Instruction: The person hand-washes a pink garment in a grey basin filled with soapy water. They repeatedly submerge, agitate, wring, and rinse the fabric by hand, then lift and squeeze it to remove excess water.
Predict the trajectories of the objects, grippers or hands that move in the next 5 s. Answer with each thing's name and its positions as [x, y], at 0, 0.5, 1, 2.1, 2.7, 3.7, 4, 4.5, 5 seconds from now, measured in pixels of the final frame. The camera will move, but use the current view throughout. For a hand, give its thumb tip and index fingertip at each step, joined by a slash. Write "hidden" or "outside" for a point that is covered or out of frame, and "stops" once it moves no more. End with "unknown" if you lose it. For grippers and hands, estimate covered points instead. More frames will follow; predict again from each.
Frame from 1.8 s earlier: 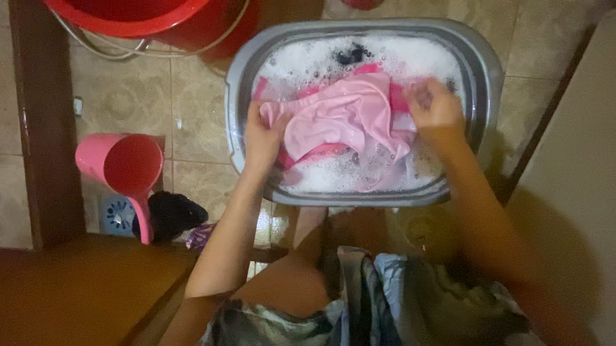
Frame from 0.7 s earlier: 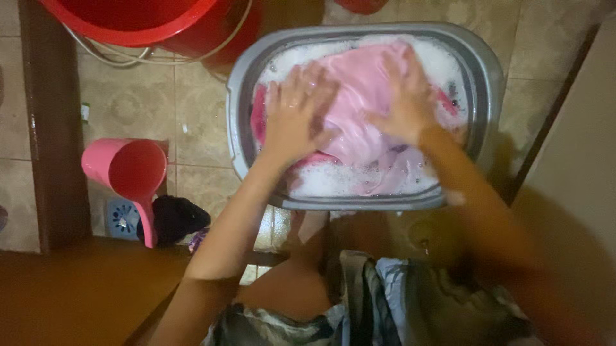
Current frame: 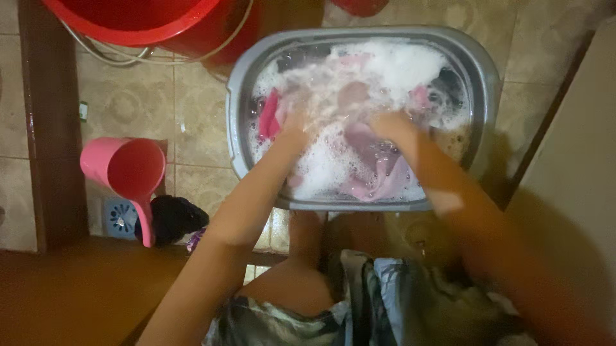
pink multi-shade garment: [345, 106] [351, 129] [358, 127] [349, 142] [332, 126] [350, 107] [332, 110] [346, 124] [353, 126]
left hand: [342, 131]/[340, 95] [327, 129]/[333, 113] [337, 135]/[346, 120] [323, 110]/[346, 117] [288, 84]/[293, 91] [294, 57]/[305, 54] [333, 76]/[359, 74] [336, 91]/[352, 90] [325, 108]/[350, 107]
right hand: [351, 132]/[359, 104] [345, 148]/[365, 118] [385, 127]/[370, 120] [336, 98]/[347, 106] [367, 126]/[365, 119] [395, 54]/[397, 50] [325, 102]/[336, 77] [354, 82]/[367, 79] [369, 73]/[375, 83]

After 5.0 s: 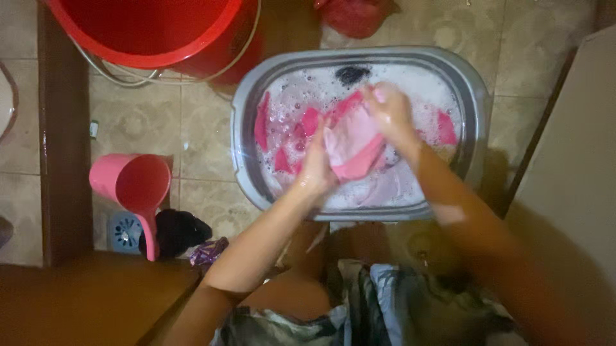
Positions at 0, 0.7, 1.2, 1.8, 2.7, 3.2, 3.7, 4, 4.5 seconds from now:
pink multi-shade garment: [352, 139] [309, 114] [344, 110] [341, 130] [331, 147] [310, 121] [349, 139] [361, 139] [339, 116]
left hand: [325, 122]/[349, 121] [290, 100]/[288, 88] [290, 82]/[255, 67] [336, 120]/[327, 101] [375, 150]/[366, 133] [331, 128]/[339, 130] [318, 130]/[304, 134] [320, 139]/[285, 107] [343, 162]/[359, 129]
right hand: [367, 89]/[373, 98] [343, 151]/[356, 142] [416, 94]/[413, 91] [346, 125]/[361, 114] [323, 149]/[326, 129] [339, 148]/[347, 121] [425, 145]/[422, 117] [402, 123]/[393, 107] [354, 162]/[366, 126]

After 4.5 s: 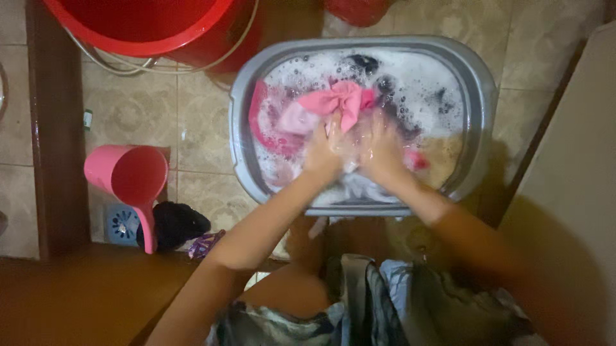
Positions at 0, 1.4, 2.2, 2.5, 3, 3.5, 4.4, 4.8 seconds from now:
pink multi-shade garment: [337, 111] [342, 141] [334, 126] [302, 133] [368, 132] [346, 113] [356, 157] [380, 124]
left hand: [341, 157]/[357, 123] [300, 139]/[288, 124] [319, 139]/[307, 129] [222, 142]/[224, 151] [257, 99]/[255, 104] [332, 156]/[334, 106] [310, 147]/[309, 145] [300, 73]/[306, 103]
right hand: [352, 157]/[365, 120] [407, 149]/[403, 139] [351, 127]/[371, 105] [373, 146]/[400, 116] [502, 110]/[487, 97] [342, 148]/[365, 101] [392, 138]/[401, 137] [444, 78]/[456, 86]

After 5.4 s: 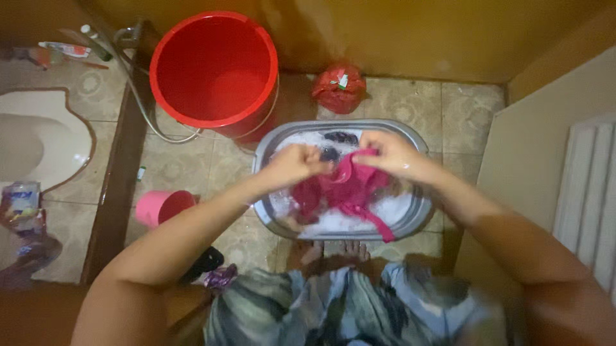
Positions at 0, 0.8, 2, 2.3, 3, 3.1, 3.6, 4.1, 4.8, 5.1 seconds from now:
pink multi-shade garment: [348, 185] [358, 161] [333, 135] [322, 146] [367, 146] [386, 140] [342, 144] [336, 173] [352, 135] [367, 134]
left hand: [328, 169]/[301, 170] [322, 175]/[325, 152] [347, 181]/[339, 115] [361, 158]/[352, 131] [346, 177]/[346, 151] [332, 170]/[337, 144] [328, 196]/[323, 141] [330, 184]/[334, 173] [320, 136]/[322, 121] [337, 147]/[329, 117]
right hand: [352, 160]/[362, 157] [390, 169]/[373, 151] [356, 144]/[357, 137] [324, 130]/[331, 104] [425, 80]/[409, 106] [496, 70]/[477, 101] [335, 177]/[357, 124] [342, 175]/[343, 162] [382, 134]/[375, 126] [406, 120]/[393, 115]

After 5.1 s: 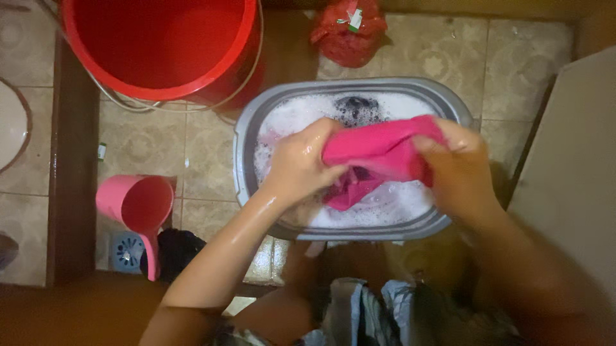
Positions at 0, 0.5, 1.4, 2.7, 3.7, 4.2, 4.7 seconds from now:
pink multi-shade garment: [377, 152] [414, 148] [340, 185] [357, 178] [357, 190] [350, 172] [371, 153]
left hand: [346, 164]/[339, 134] [297, 144]/[290, 144] [332, 187]/[334, 182] [323, 209]/[318, 207] [353, 175]/[353, 176] [333, 167]/[334, 150] [292, 184]/[313, 149]
right hand: [418, 139]/[405, 133] [480, 148]/[471, 127] [346, 196]/[343, 176] [409, 201]/[394, 197] [359, 155]/[353, 147] [361, 141]/[357, 142] [473, 107]/[464, 111]

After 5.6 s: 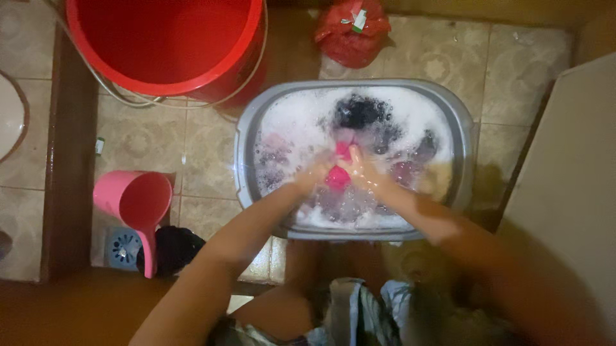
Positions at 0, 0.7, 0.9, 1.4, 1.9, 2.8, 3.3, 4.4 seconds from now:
pink multi-shade garment: [339, 171] [342, 155] [348, 156] [325, 151] [347, 154] [335, 167] [343, 178] [358, 155]
left hand: [327, 188]/[336, 161] [308, 154]/[310, 144] [308, 149]/[309, 142] [263, 147]/[262, 146] [295, 161]/[292, 147] [324, 183]/[320, 165] [326, 185]/[333, 162] [294, 197]/[295, 174]
right hand: [350, 181]/[340, 159] [378, 176]/[369, 155] [385, 170]/[377, 155] [405, 153]/[398, 124] [432, 162]/[420, 151] [349, 166]/[350, 169] [361, 193]/[362, 182] [445, 117]/[445, 102]

